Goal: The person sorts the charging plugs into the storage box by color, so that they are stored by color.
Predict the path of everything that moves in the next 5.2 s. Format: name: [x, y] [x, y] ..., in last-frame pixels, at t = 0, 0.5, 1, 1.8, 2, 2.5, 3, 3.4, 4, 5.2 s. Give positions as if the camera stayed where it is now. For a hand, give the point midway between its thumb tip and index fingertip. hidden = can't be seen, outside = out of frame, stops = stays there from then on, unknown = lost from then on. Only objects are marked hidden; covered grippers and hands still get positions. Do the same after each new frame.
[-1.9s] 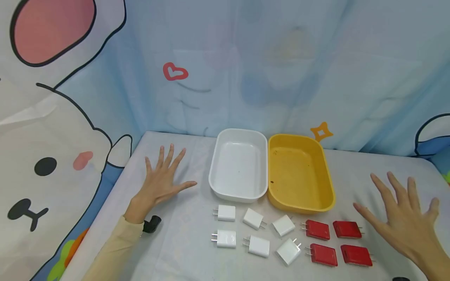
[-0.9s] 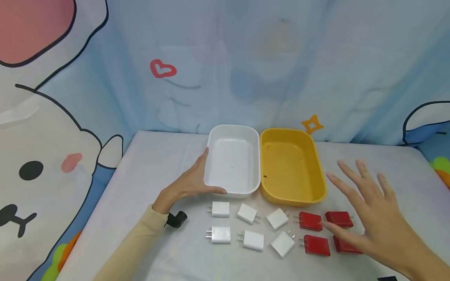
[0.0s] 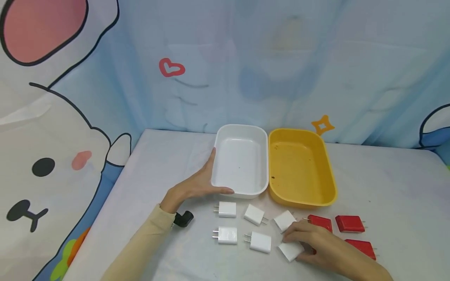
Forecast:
white charging plug: [291, 250] [291, 250] [295, 247] [276, 168] [263, 167] [247, 177] [246, 182] stops
right hand: [298, 251] [298, 250] [302, 247] [286, 173] [274, 170] [260, 177] [262, 179] [261, 178] [276, 188] [269, 243]

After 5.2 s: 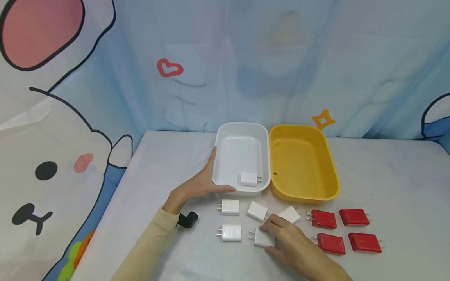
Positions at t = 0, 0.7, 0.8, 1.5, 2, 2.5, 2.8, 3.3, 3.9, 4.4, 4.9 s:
white charging plug: [264, 238] [263, 238] [263, 238] [265, 231] [256, 168] [232, 173] [227, 177] stops
right hand: [272, 239] [271, 237] [271, 237] [272, 230] [264, 170] [243, 173] [239, 176] [240, 176] [252, 192] [247, 227] [245, 232]

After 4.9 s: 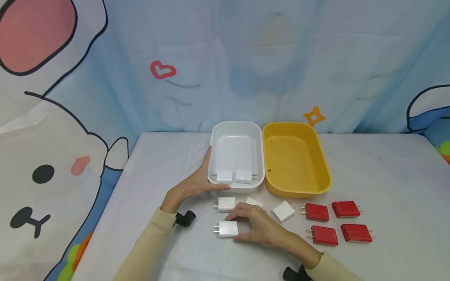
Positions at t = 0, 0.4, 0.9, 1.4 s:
white charging plug: [229, 229] [228, 229] [232, 228] [254, 169]
right hand: [241, 228] [241, 227] [246, 224] [268, 171]

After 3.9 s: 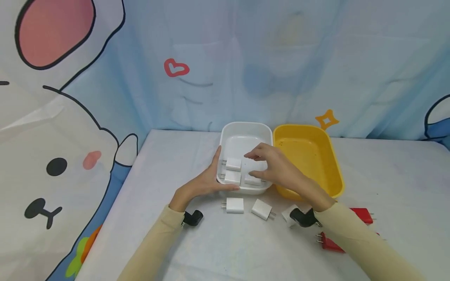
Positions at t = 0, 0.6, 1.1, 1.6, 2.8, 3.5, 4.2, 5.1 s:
white charging plug: [290, 215] [290, 215] [292, 218] [292, 220] [285, 224] [265, 147] [253, 161] [252, 163]
right hand: [260, 165] [300, 208] [298, 220] [296, 221] [292, 224] [274, 150] [265, 159] [264, 162]

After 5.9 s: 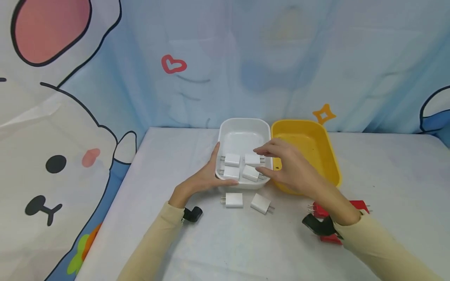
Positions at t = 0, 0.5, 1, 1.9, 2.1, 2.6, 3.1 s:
white charging plug: [261, 204] [261, 204] [261, 204] [259, 208] [263, 191] [257, 128] [252, 120]
right hand: [267, 161] [275, 194] [271, 203] [269, 206] [272, 191] [268, 130] [262, 124]

